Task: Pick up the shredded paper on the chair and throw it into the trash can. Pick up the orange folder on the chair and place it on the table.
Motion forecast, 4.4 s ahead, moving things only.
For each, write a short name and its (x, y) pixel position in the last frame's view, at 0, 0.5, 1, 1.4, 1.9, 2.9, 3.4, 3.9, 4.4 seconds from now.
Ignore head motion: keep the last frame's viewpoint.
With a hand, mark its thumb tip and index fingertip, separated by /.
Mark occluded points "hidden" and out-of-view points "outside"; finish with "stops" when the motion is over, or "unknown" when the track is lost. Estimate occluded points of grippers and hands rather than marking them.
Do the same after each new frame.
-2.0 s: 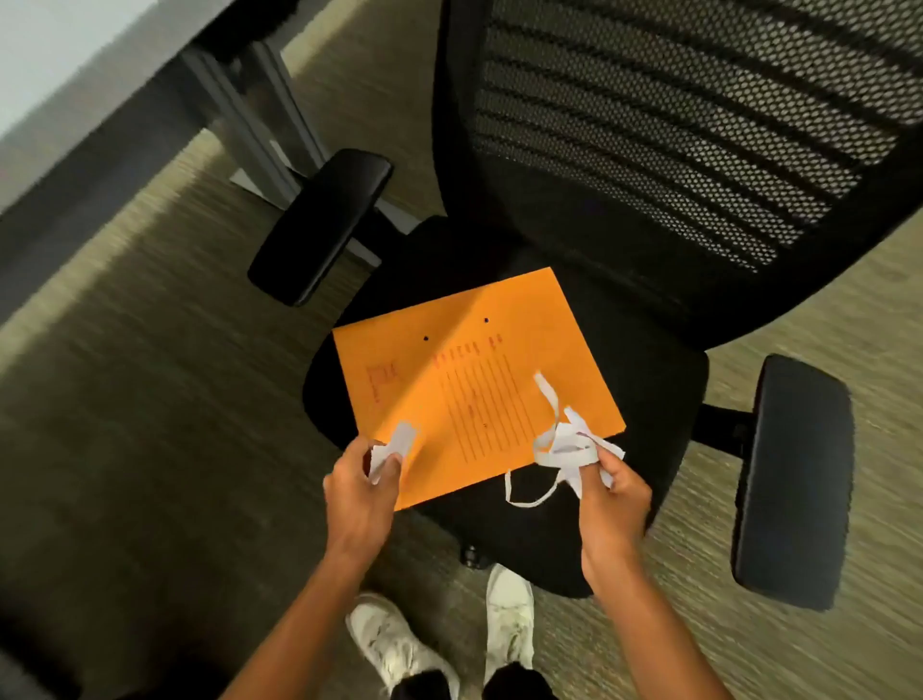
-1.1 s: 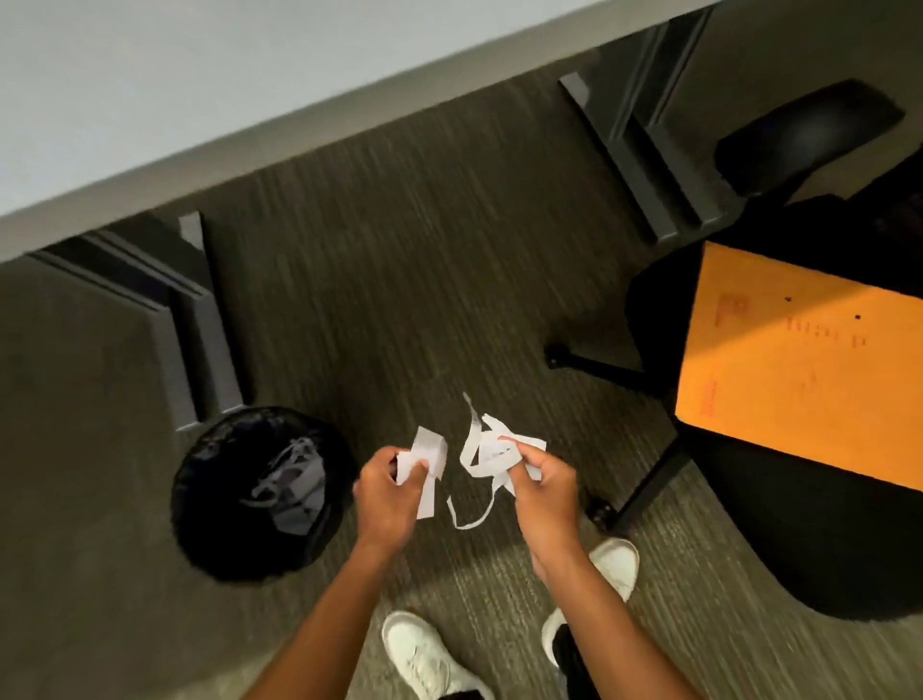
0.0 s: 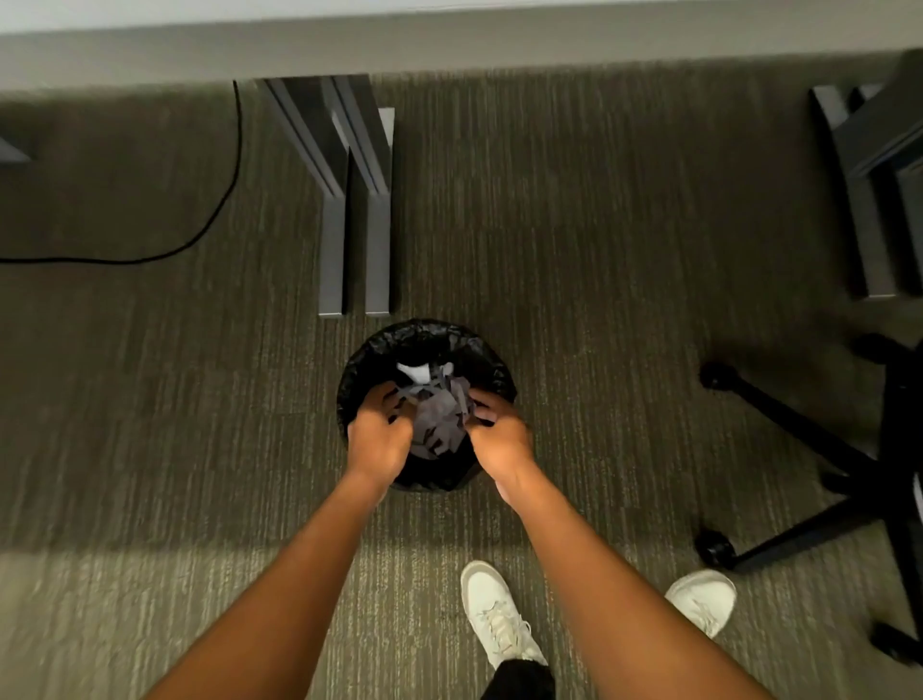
left hand: (416, 403)/(405, 382) (558, 401)/(572, 406) (911, 406)/(894, 412) outside outside outside unknown
right hand: (470, 421)/(463, 394) (654, 410)/(651, 403) outside outside outside outside unknown

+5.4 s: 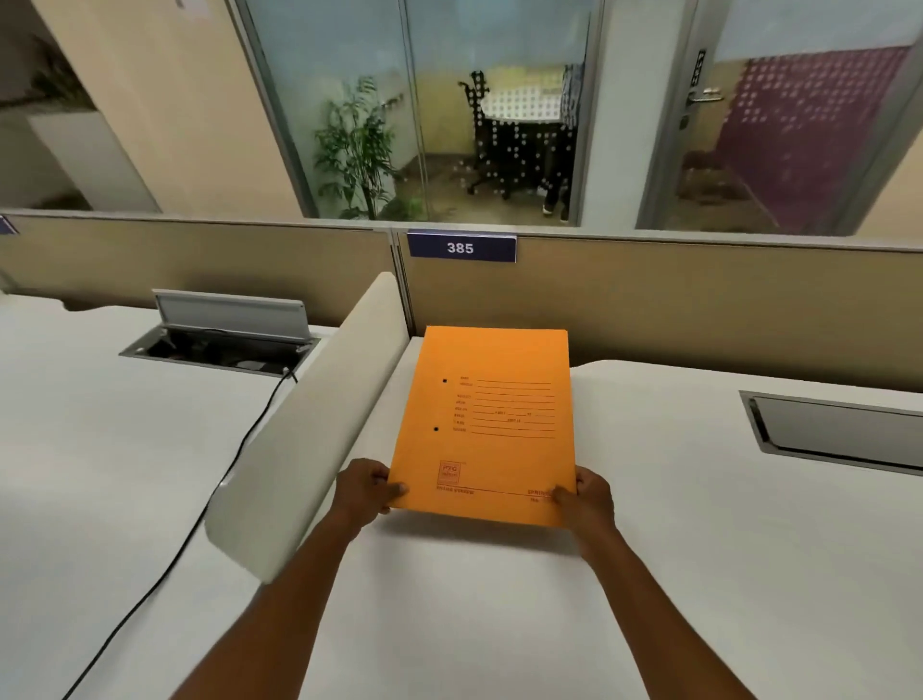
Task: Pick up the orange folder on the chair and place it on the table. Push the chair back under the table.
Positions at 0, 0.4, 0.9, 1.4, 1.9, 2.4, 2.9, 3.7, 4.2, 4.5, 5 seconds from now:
orange folder: (489, 420) (469, 415) (448, 401) (448, 393) stops
left hand: (403, 494)/(389, 491) (388, 465)/(382, 456) (419, 475)/(398, 450) (426, 516)/(409, 487) outside outside unknown
right hand: (551, 487)/(552, 475) (520, 454)/(532, 442) (494, 440)/(502, 434) (521, 472)/(523, 461) outside/(545, 697) outside unknown

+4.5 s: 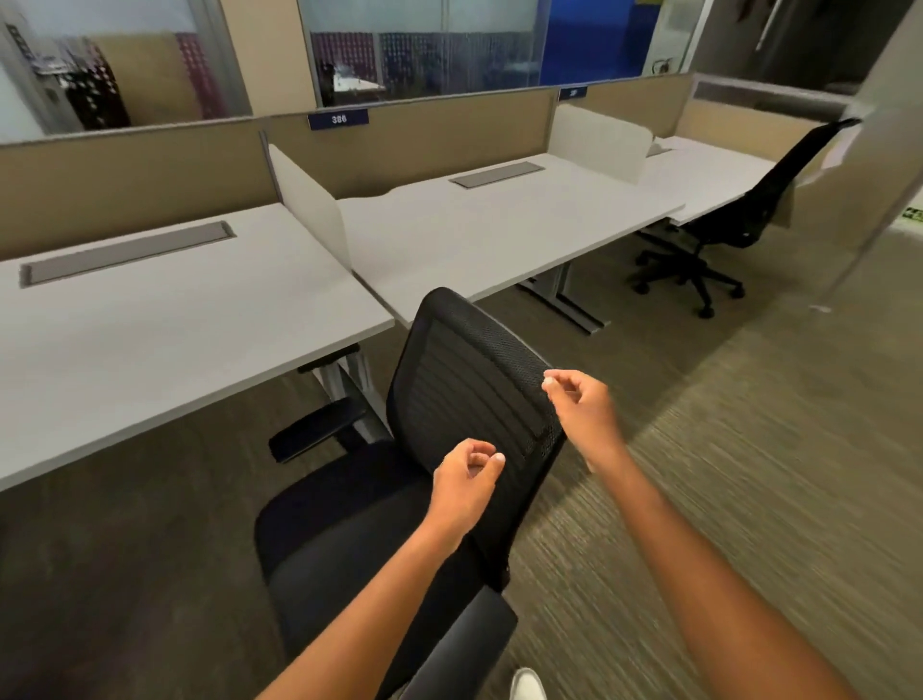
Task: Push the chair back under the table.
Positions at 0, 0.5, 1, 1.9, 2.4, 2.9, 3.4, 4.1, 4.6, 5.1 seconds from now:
black mesh-back office chair: (418, 498) (418, 498) (417, 484) (350, 578) (250, 682) outside (236, 685) (220, 586) (194, 544) (187, 526)
left hand: (501, 457)/(499, 453) (582, 369)/(524, 358) (564, 384)/(499, 358) (453, 637)/(405, 532) outside outside outside (2, 653)/outside outside outside
right hand: (548, 382)/(541, 377) (547, 323)/(540, 317) (497, 336)/(491, 324) (447, 478)/(443, 474) (315, 643)/(315, 614) outside/(333, 679) outside/(285, 692) (168, 549)/(207, 543) (139, 451)/(171, 455) (115, 412)/(144, 417)

